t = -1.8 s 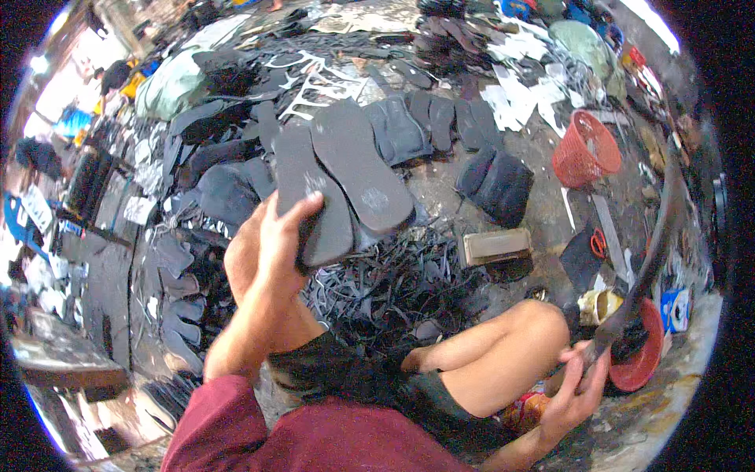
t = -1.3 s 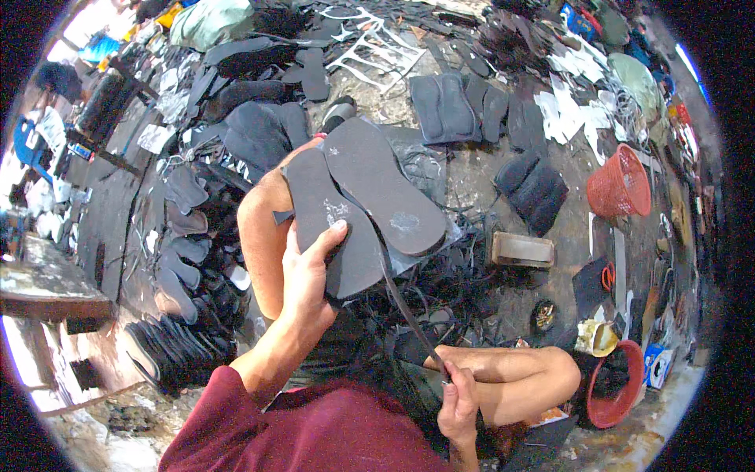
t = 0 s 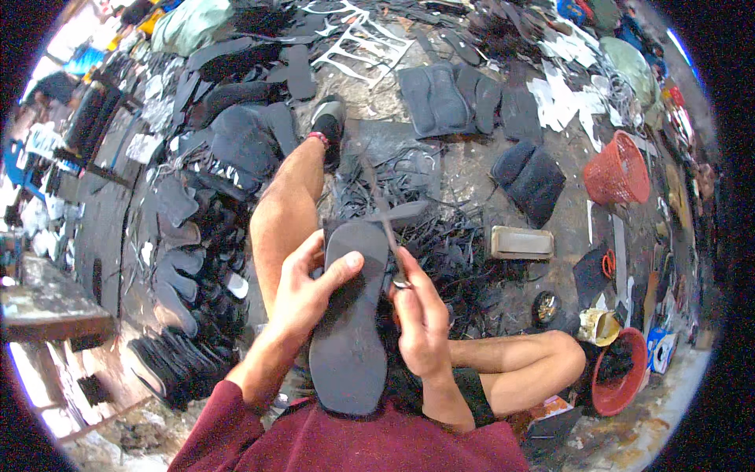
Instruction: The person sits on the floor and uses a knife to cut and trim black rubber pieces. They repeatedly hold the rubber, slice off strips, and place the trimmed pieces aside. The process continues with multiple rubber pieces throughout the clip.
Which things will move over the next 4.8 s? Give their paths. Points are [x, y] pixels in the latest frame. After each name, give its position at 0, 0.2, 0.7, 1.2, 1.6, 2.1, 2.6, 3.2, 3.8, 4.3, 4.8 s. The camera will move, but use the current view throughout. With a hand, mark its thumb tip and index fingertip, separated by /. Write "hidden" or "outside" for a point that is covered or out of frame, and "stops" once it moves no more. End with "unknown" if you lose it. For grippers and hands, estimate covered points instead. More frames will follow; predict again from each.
long knife: [385, 218] [424, 268] [357, 324] [309, 279] [270, 279] [448, 163] [385, 297] [354, 264] [479, 168] [374, 309] [326, 190]
black rubber sole with white smudge: [350, 319] [316, 326] [304, 341] [295, 336] [301, 340] [360, 200] [337, 241] [321, 238] [302, 235] [313, 248] [319, 247]
left hand: [358, 267]/[348, 236] [319, 260]/[328, 247] [302, 265]/[319, 266] [322, 297]/[328, 284] [341, 316]/[343, 295] [392, 227]/[380, 204] [343, 265]/[355, 264] [329, 274]/[344, 257] [339, 272]/[328, 246] [316, 262]/[338, 268] [331, 273]/[347, 265]
right hand: [406, 290]/[403, 255] [426, 334]/[424, 305] [394, 363]/[394, 343] [395, 309]/[383, 272] [363, 275]/[338, 258] [463, 294]/[466, 252] [433, 353]/[435, 328] [405, 327]/[405, 302] [406, 261]/[409, 257] [433, 363]/[427, 344] [386, 262]/[382, 236]

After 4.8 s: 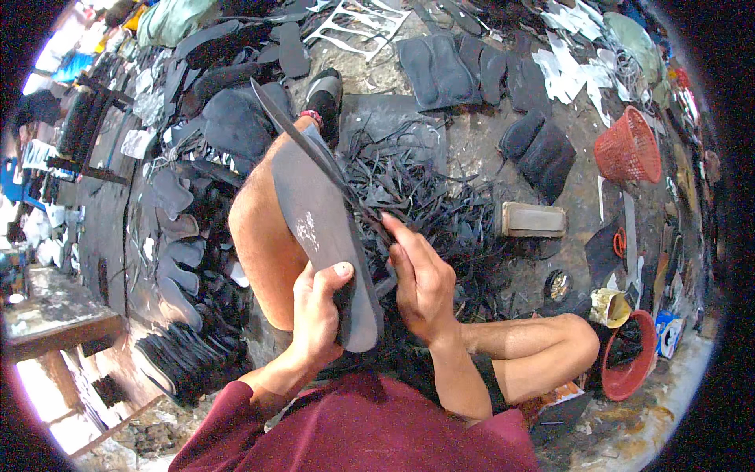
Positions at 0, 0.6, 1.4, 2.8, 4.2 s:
long knife: [328, 171] [309, 220] [289, 273] [586, 210] [564, 162]
black rubber sole with white smudge: [323, 234] [327, 333] [333, 338] [423, 232] [410, 258]
left hand: [337, 262]/[354, 251] [305, 265]/[325, 258] [357, 313]/[363, 297] [422, 328]/[416, 266] [418, 264]/[396, 212]
right hand: [396, 247]/[391, 219] [389, 304]/[374, 271] [388, 277]/[360, 240] [529, 281]/[526, 243] [505, 234]/[506, 217]

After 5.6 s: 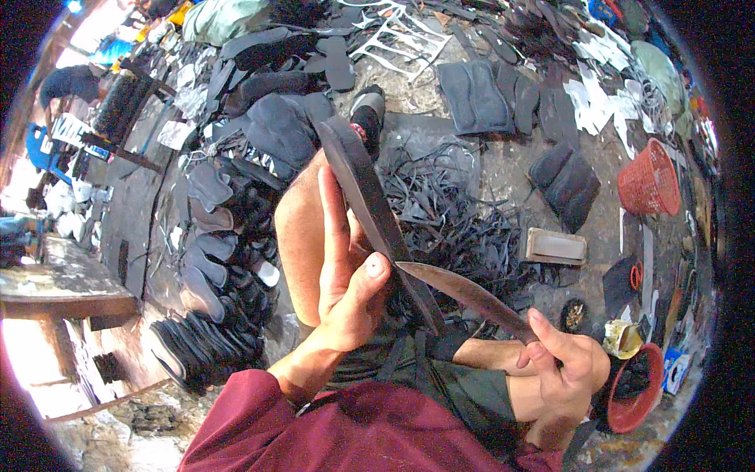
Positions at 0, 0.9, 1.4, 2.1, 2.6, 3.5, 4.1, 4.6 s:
long knife: [484, 302] [516, 277] [551, 261] [523, 269] [523, 255] [489, 250] [465, 262] [477, 251]
black rubber sole with white smudge: [377, 224] [376, 260] [386, 262] [400, 271] [394, 263] [382, 271] [375, 267] [375, 265]
left hand: [378, 259]/[316, 174] [384, 271]/[330, 202] [399, 265]/[324, 201] [342, 271]/[364, 261] [346, 270]/[349, 257] [338, 291]/[364, 267] [336, 289]/[357, 265] [334, 287]/[353, 260]
right hand: [532, 352]/[530, 313] [530, 362]/[539, 343] [490, 343]/[511, 289] [451, 295]/[464, 272] [447, 288]/[460, 262] [507, 278]/[508, 227] [507, 271]/[485, 226] [523, 250]/[505, 207]

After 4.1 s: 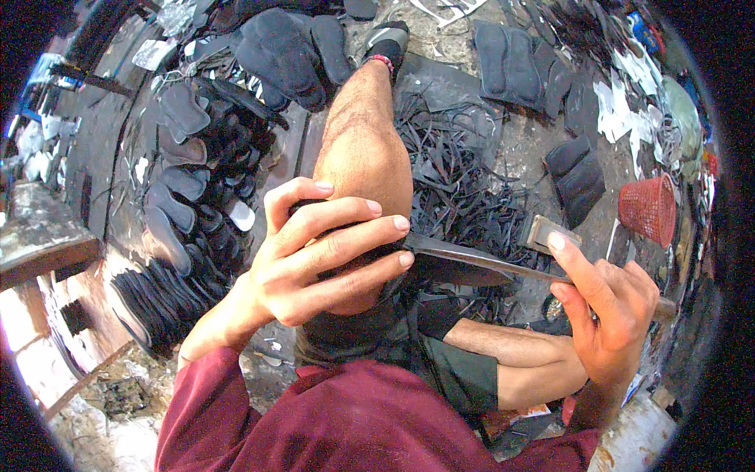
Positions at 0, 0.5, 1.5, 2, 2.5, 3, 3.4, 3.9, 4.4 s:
long knife: [519, 270] [534, 260] [575, 245] [575, 245] [575, 245] [575, 245] [575, 245] [543, 183] [529, 161]
black rubber sole with white smudge: [415, 257] [416, 256] [542, 209] [539, 199] [538, 242] [544, 256] [544, 246] [392, 216] [398, 161]
left hand: [354, 275]/[395, 255] [352, 274]/[392, 249] [478, 278]/[516, 246] [489, 256]/[535, 235] [483, 285]/[517, 215] [496, 300]/[519, 215] [494, 296]/[522, 237] [426, 228]/[408, 189] [449, 256]/[360, 97]
right hand: [561, 292]/[560, 243] [582, 276]/[584, 228] [506, 273]/[508, 269] [512, 251]/[506, 249] [517, 274]/[512, 276] [524, 294]/[518, 295] [522, 290]/[521, 287] [510, 192]/[506, 188] [530, 172]/[532, 156]

